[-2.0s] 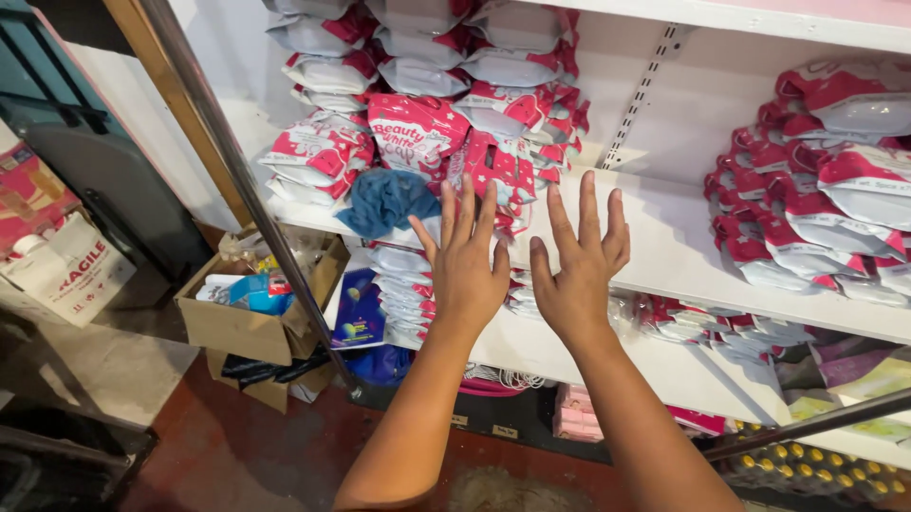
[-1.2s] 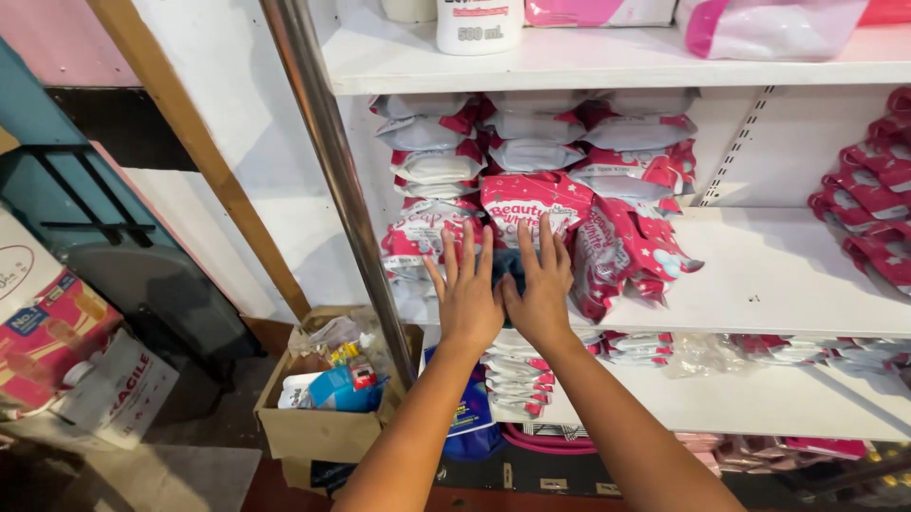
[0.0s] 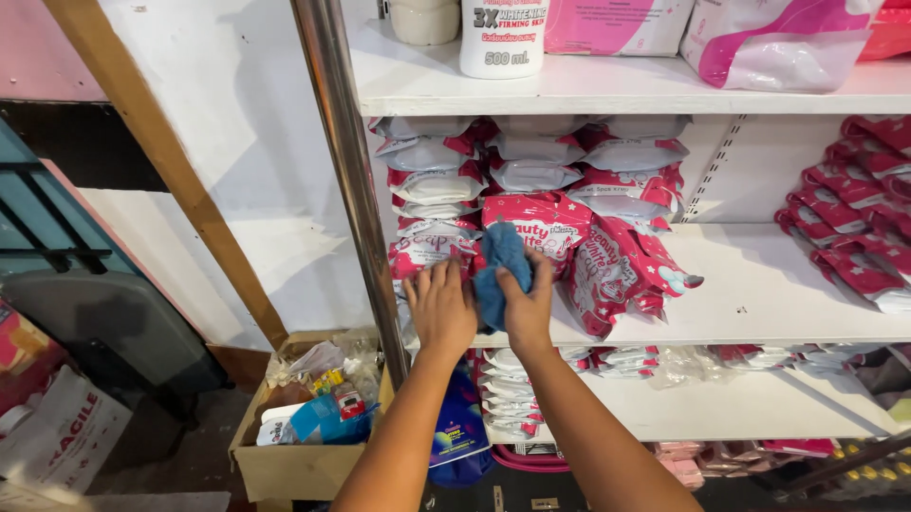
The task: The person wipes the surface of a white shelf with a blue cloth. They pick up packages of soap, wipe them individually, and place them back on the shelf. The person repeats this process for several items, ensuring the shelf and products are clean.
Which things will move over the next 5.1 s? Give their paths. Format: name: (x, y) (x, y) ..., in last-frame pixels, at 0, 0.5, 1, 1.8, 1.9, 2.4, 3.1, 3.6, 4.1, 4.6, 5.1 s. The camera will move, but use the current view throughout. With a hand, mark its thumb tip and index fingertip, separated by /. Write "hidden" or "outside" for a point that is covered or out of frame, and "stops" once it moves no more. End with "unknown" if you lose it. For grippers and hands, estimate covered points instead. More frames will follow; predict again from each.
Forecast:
blue cloth: (501, 270) (467, 264) (473, 263) (493, 281) (500, 261) (544, 253) (638, 250) (670, 272) (697, 247) (679, 259) (715, 259)
pink and white soap pouch: (431, 250) (429, 235) (436, 230) (441, 226) (453, 220) (506, 236) (648, 279) (680, 309) (703, 328) (652, 256) (639, 232)
left hand: (470, 291)/(455, 261) (445, 256)/(398, 232) (446, 241)/(414, 224) (465, 238)/(434, 190) (460, 233)/(407, 195) (493, 246)/(500, 236) (623, 299)/(624, 258) (662, 313)/(656, 276) (712, 326)/(688, 283) (612, 238)/(623, 226) (612, 240)/(599, 226)
right hand: (502, 271)/(522, 250) (467, 257)/(475, 242) (477, 262)/(481, 233) (511, 267)/(498, 246) (517, 263)/(511, 236) (529, 298)/(533, 251) (584, 274)/(583, 229) (656, 241)/(636, 220) (712, 200)/(722, 206) (637, 291)/(648, 235) (646, 306)/(657, 256)

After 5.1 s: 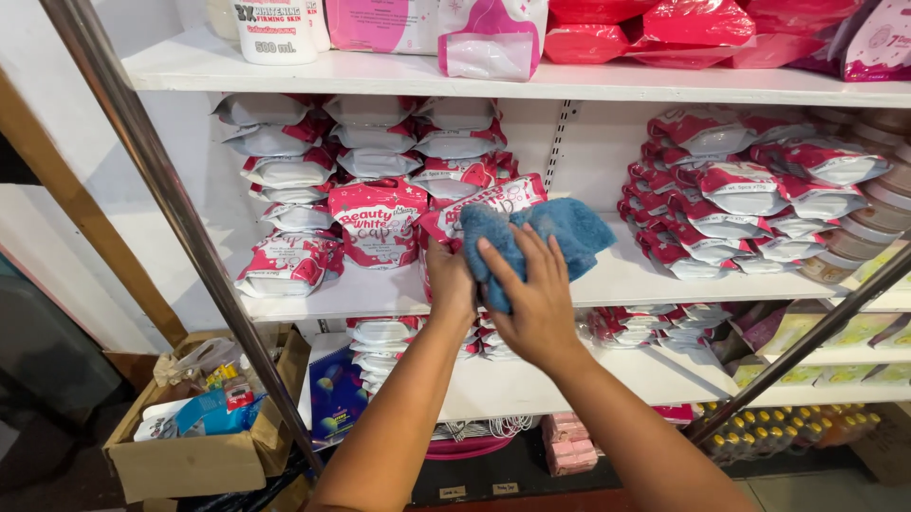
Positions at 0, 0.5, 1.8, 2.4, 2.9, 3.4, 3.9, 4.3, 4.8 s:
blue cloth: (538, 245) (551, 289) (502, 210) (518, 204) (515, 200) (512, 191) (511, 207) (510, 195) (529, 229)
pink and white soap pouch: (491, 225) (537, 210) (524, 220) (509, 222) (497, 228) (497, 225) (481, 232) (502, 231) (518, 205)
left hand: (474, 234)/(466, 222) (497, 188)/(500, 179) (479, 208)/(521, 200) (471, 228)/(501, 214) (462, 241)/(500, 221) (461, 240)/(499, 224) (443, 248)/(491, 231) (461, 237)/(496, 223) (466, 223)/(507, 209)
right hand: (488, 292)/(482, 242) (609, 214)/(573, 200) (483, 208)/(478, 155) (486, 222)/(507, 166) (511, 216)/(534, 180) (506, 206)/(523, 161) (524, 227)/(528, 195) (508, 221)/(503, 179) (518, 257)/(514, 215)

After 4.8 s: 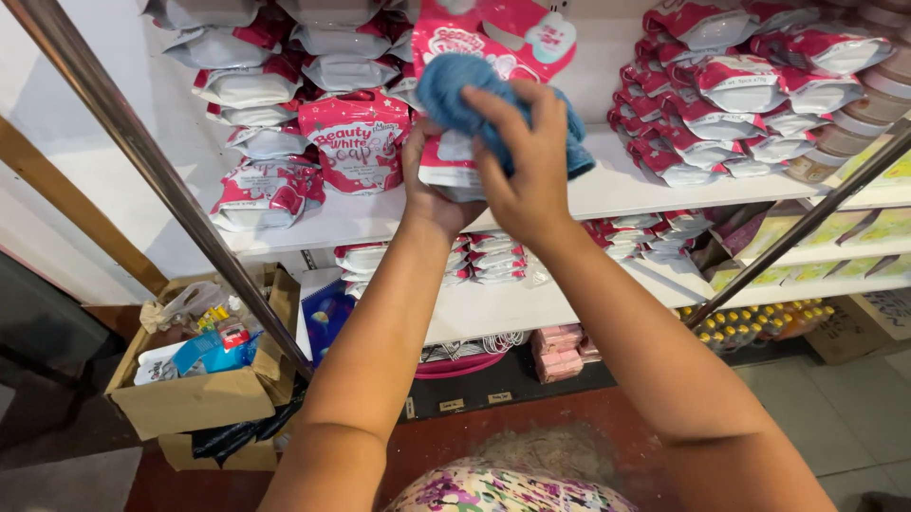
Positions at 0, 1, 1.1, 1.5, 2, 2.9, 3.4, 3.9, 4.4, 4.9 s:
blue cloth: (491, 108) (508, 111) (503, 112) (493, 153) (487, 156) (423, 103) (422, 98) (414, 109) stops
pink and white soap pouch: (484, 97) (465, 120) (448, 121) (434, 113) (404, 97) (309, 115) (374, 133) (446, 126) (580, 111) (553, 105)
left hand: (431, 119)/(473, 103) (421, 130)/(476, 103) (409, 130)/(462, 104) (406, 128)/(453, 107) (375, 112)/(414, 92) (287, 132)/(313, 122) (362, 138)/(373, 109) (433, 100)/(423, 88) (539, 125)/(523, 86) (541, 133)/(484, 99)
right hand: (483, 144)/(475, 94) (529, 122)/(525, 91) (524, 130)/(521, 93) (503, 179)/(478, 145) (481, 164)/(455, 142) (413, 112)/(410, 67) (433, 104)/(415, 75) (459, 207)/(471, 107) (587, 139)/(581, 120) (578, 132)/(566, 116)

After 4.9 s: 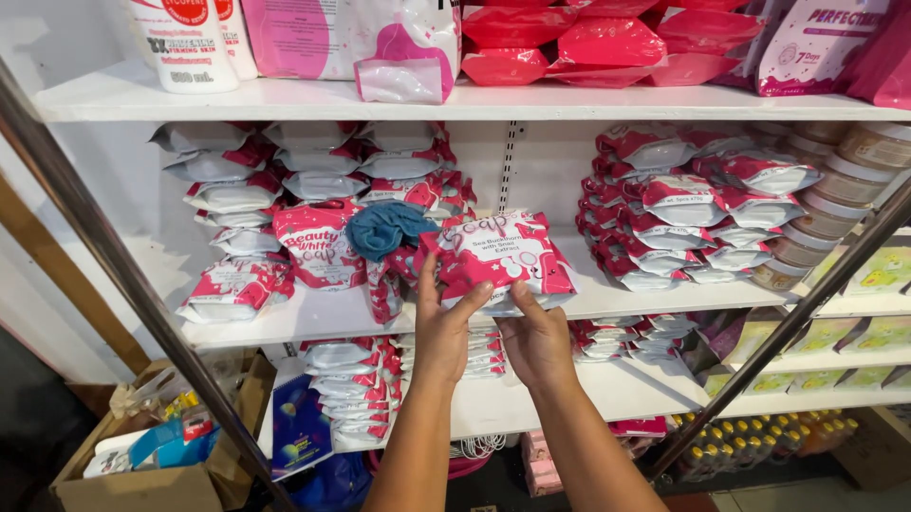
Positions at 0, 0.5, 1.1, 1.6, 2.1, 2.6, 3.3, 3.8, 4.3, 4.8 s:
pink and white soap pouch: (498, 260) (471, 241) (579, 213) (701, 177) (708, 181) (709, 178) (722, 168) (731, 171) stops
left hand: (485, 287)/(440, 246) (467, 268)/(426, 234) (569, 249)/(526, 209) (701, 200)/(651, 174) (701, 200)/(655, 185) (698, 195)/(640, 178) (703, 218)/(710, 179) (703, 212)/(690, 176) (633, 234)/(624, 193) (521, 246)/(506, 191)
right hand: (523, 284)/(516, 263) (514, 269)/(513, 248) (613, 244)/(612, 233) (730, 200)/(736, 214) (738, 188)/(739, 202) (727, 199)/(734, 210) (717, 225)/(722, 188) (716, 224)/(727, 188) (657, 236)/(665, 193) (546, 231)/(567, 179)

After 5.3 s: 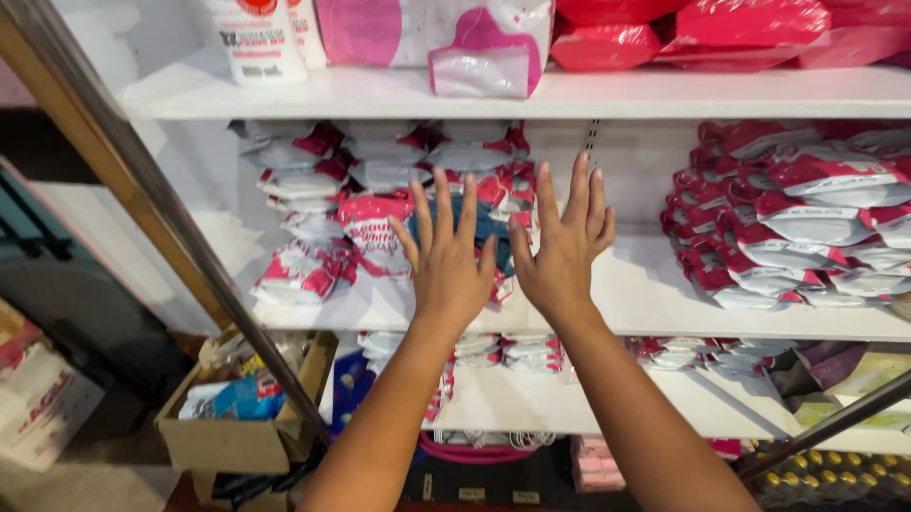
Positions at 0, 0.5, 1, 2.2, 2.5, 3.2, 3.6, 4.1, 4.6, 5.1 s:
blue cloth: (463, 230) (463, 230) (463, 230) (411, 210) (408, 217) (387, 196) (406, 187) (483, 165) (497, 187) (517, 219)
pink and white soap pouch: (376, 233) (376, 233) (376, 233) (382, 217) (398, 214) (350, 224) (355, 208) (442, 231) (453, 224) (436, 210)
left hand: (495, 241)/(470, 176) (493, 236)/(459, 178) (468, 251)/(445, 186) (378, 224)/(347, 192) (390, 236)/(378, 213) (345, 222)/(339, 212) (343, 202)/(347, 195) (463, 282)/(436, 179) (476, 265)/(457, 215) (405, 190)/(408, 183)
right hand: (512, 224)/(540, 166) (507, 245)/(536, 178) (470, 250)/(486, 184) (390, 229)/(411, 183) (392, 242)/(402, 193) (364, 217)/(373, 165) (357, 219)/(373, 173) (463, 207)/(469, 139) (491, 229)/(490, 175) (504, 259)/(506, 212)

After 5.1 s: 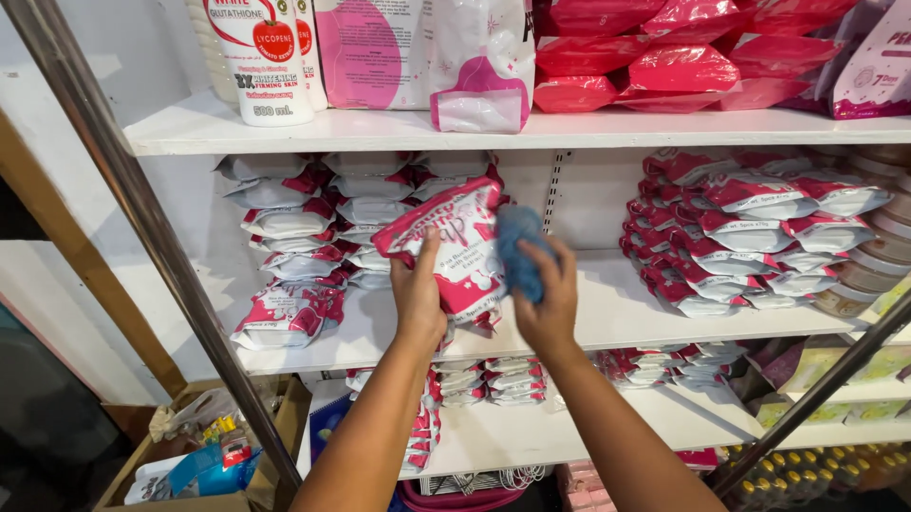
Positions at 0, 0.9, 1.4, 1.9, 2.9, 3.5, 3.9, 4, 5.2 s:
blue cloth: (521, 252) (507, 296) (481, 238) (492, 210) (533, 203) (455, 278) (453, 243) (425, 268) hidden
pink and white soap pouch: (453, 249) (489, 237) (480, 197) (462, 219) (432, 228) (416, 220) (412, 215) (403, 212) (398, 265)
left hand: (430, 233)/(425, 227) (439, 215)/(440, 232) (435, 196)/(485, 208) (469, 249)/(459, 224) (417, 235)/(434, 232) (405, 227)/(428, 218) (406, 223)/(426, 218) (394, 222)/(424, 221) (398, 264)/(387, 245)
right hand: (521, 286)/(522, 245) (516, 263)/(525, 231) (459, 284)/(472, 235) (490, 245)/(489, 195) (535, 211)/(534, 182) (460, 311)/(451, 285) (446, 273)/(438, 244) (428, 303)/(412, 276) (420, 219)/(406, 200)

